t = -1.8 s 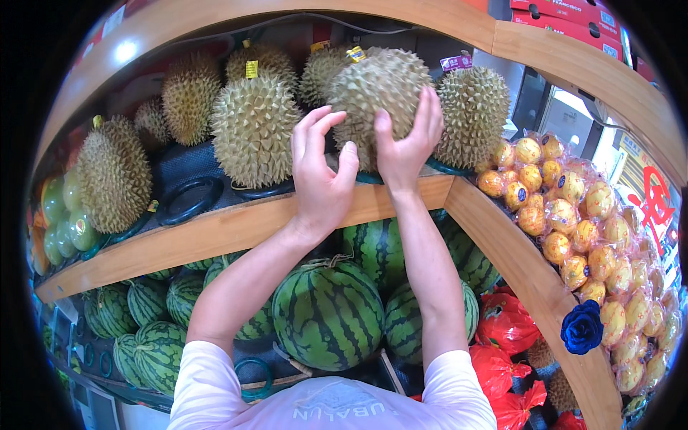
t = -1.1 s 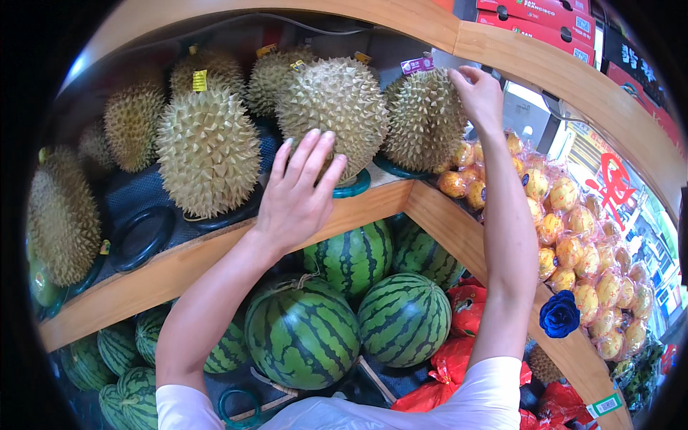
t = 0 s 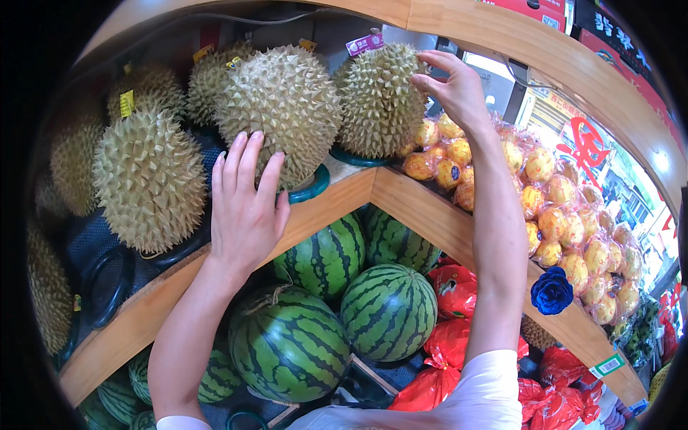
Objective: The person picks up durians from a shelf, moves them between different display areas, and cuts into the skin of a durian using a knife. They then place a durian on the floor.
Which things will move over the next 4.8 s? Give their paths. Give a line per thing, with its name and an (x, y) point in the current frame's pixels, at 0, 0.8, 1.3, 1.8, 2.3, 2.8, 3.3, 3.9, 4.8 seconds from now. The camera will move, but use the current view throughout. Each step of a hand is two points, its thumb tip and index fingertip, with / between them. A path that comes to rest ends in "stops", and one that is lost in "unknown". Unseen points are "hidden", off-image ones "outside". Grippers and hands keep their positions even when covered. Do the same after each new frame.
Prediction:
split yellow-green durian with purple tag: (382, 101) (385, 102) (386, 101) (388, 100) (387, 102) (386, 103) (387, 104) (386, 103) (448, 60)
right hand: (412, 76)/(418, 54) (414, 97)/(425, 84) (405, 116)/(416, 103) (409, 113)/(415, 105) (402, 47)/(412, 42) (377, 36)/(394, 39) (374, 41)/(393, 40) (375, 40)/(398, 41) outside

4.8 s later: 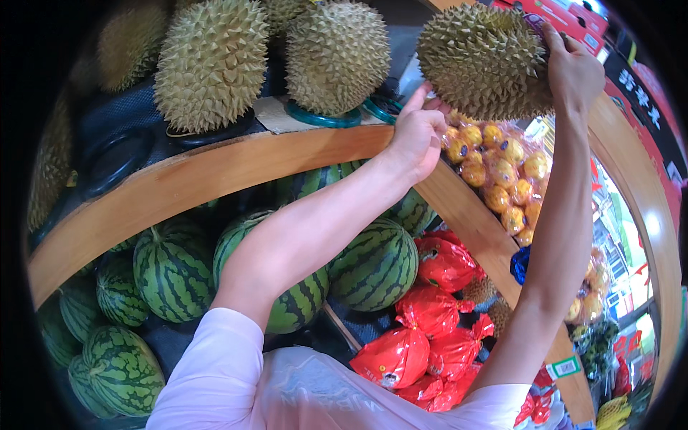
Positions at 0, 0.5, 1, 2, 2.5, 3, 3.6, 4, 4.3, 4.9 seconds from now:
split yellow-green durian with purple tag: (486, 62) (606, 208) (460, 377) (352, 395) outside outside hidden hidden hidden (85, 394)
left hand: (446, 126)/(439, 79) (479, 258)/(531, 170) (385, 428)/(437, 353) outside/(295, 426) outside unknown
right hand: (547, 24)/(557, 36) (634, 339)/(633, 313) unknown

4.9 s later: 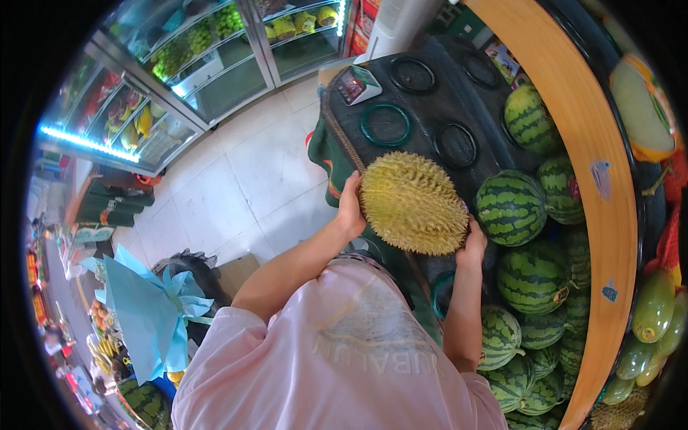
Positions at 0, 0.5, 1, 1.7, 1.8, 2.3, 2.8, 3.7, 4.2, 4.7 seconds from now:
left hand: (357, 170)/(381, 175) (338, 198)/(351, 201) (283, 320)/(284, 318) (259, 341)/(254, 344) (259, 342)/(254, 345) (265, 343)/(261, 347) (261, 341)/(258, 343) (393, 358)/(388, 355) (468, 414)/(470, 411) outside
right hand: (474, 216)/(467, 211) (390, 216)/(387, 203) (301, 278)/(297, 271) (298, 328)/(298, 320) (299, 312)/(300, 304) (276, 270)/(279, 265) (266, 290)/(268, 285) (492, 429)/(499, 424) outside outside

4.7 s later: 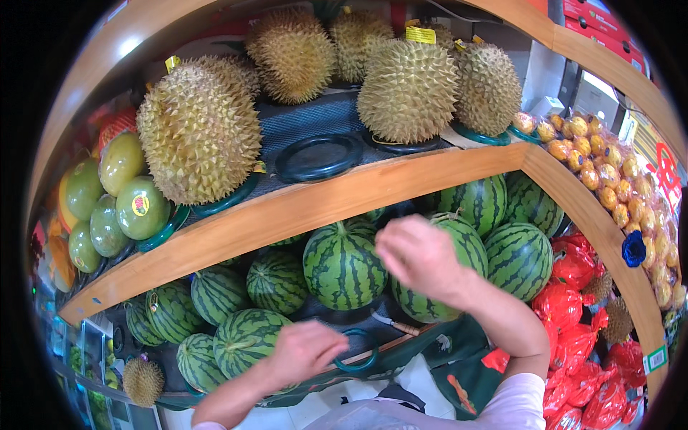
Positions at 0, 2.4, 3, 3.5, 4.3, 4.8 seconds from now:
split yellow-green durian with purple tag: (143, 381) (143, 381) (143, 381) (143, 381) (143, 381) outside
left hand: (347, 346)/(343, 342) (397, 292)/(387, 279) (338, 326)/(343, 322) outside outside outside

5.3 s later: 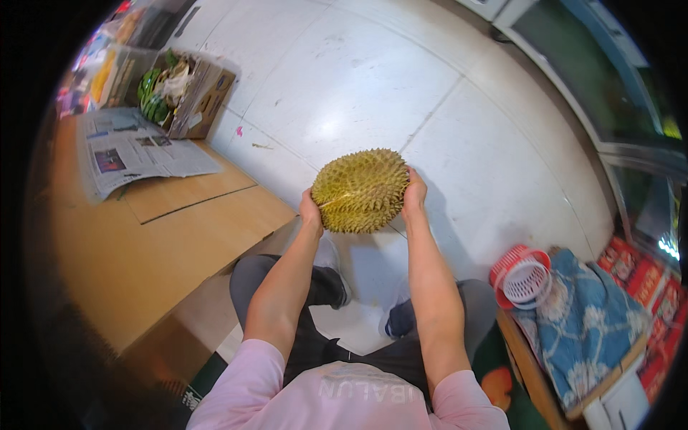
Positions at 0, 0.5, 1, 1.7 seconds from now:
split yellow-green durian with purple tag: (360, 191) (423, 350) hidden outside
left hand: (309, 188)/(321, 188) (324, 280)/(373, 277) unknown
right hand: (413, 169)/(403, 166) (536, 412)/(535, 380) unknown

